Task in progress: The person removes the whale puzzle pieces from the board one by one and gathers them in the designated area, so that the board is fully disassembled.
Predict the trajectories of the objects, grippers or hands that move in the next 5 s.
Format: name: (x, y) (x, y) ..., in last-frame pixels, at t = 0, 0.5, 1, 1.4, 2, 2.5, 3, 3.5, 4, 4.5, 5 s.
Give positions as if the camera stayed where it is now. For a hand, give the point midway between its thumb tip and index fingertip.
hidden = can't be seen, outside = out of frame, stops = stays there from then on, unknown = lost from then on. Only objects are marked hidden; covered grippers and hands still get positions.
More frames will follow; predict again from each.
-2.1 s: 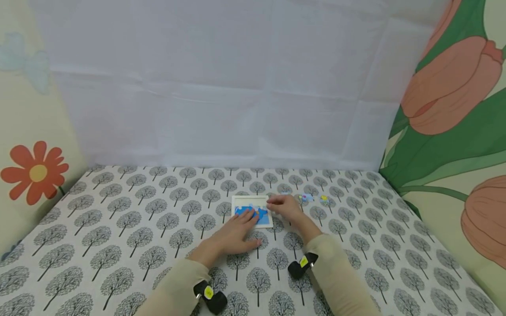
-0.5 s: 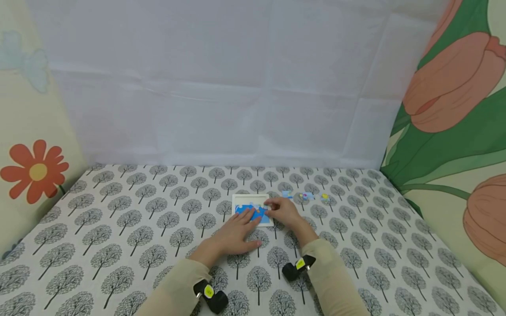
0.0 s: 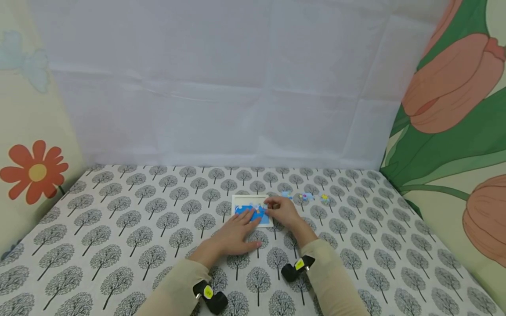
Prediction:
light and dark blue puzzle piece: (263, 210) (264, 210) (263, 210) (270, 205) (295, 199) (319, 200) (328, 203) (330, 207) (330, 210) stops
right hand: (248, 206) (247, 207) (247, 206) (255, 201) (280, 196) (303, 199) (313, 201) (315, 206) stops

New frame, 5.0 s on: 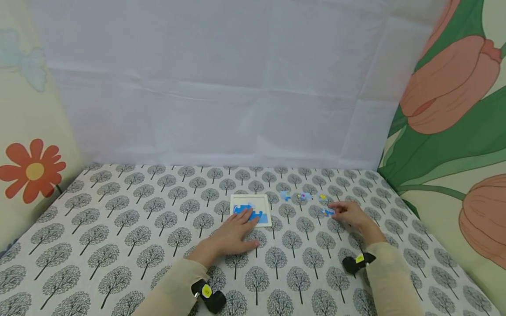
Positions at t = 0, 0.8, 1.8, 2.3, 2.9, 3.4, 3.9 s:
right hand: (313, 209) (314, 205) (268, 195) (245, 198) (238, 204) stops

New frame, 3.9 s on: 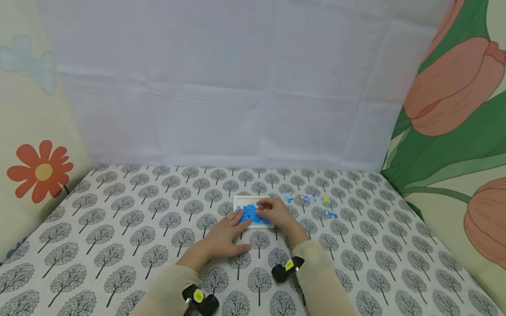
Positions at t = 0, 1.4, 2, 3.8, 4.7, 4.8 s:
solid blue puzzle piece: (253, 210) (253, 210) (254, 207) (308, 204) (312, 210) (312, 210)
right hand: (240, 206) (240, 207) (242, 205) (295, 202) (299, 207) (299, 207)

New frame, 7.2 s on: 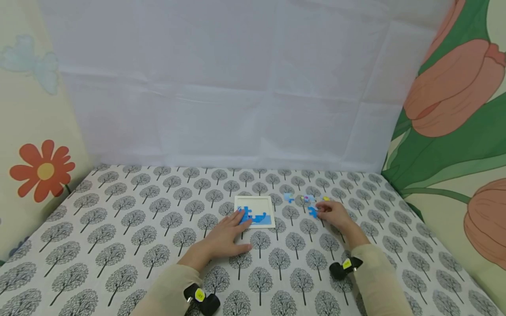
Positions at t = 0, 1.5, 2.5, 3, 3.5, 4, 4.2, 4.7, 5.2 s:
right hand: (300, 207) (282, 198) (239, 200) (234, 204) (231, 207) stops

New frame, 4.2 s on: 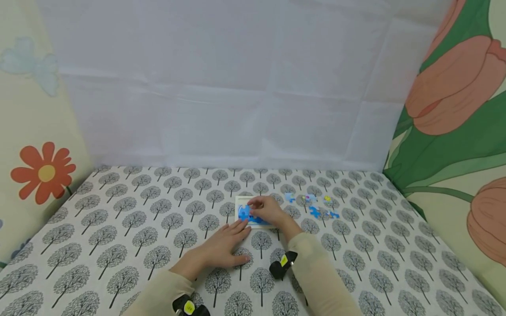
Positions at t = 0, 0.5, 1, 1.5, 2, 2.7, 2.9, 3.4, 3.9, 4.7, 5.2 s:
blue whale puzzle piece: (244, 211) (245, 211) (245, 211) (245, 207) (252, 200) (279, 198) (288, 198) (297, 201) (296, 205) (295, 209) (295, 210)
right hand: (232, 207) (230, 209) (232, 208) (232, 204) (237, 199) (264, 196) (272, 197) (281, 199) (282, 204) (280, 208) (280, 208)

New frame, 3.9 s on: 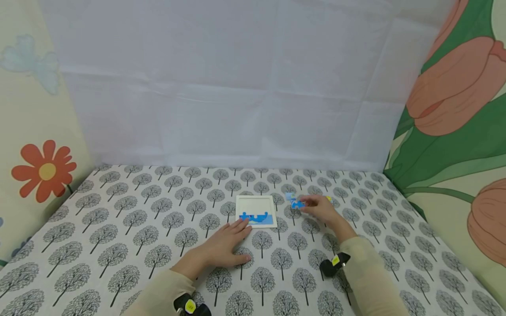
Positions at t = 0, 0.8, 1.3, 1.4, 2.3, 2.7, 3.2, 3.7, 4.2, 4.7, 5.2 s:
right hand: (282, 204) (280, 208) (280, 208) (280, 208) (280, 206) (280, 204) (275, 199) (261, 202) (253, 211) (250, 215) (249, 216)

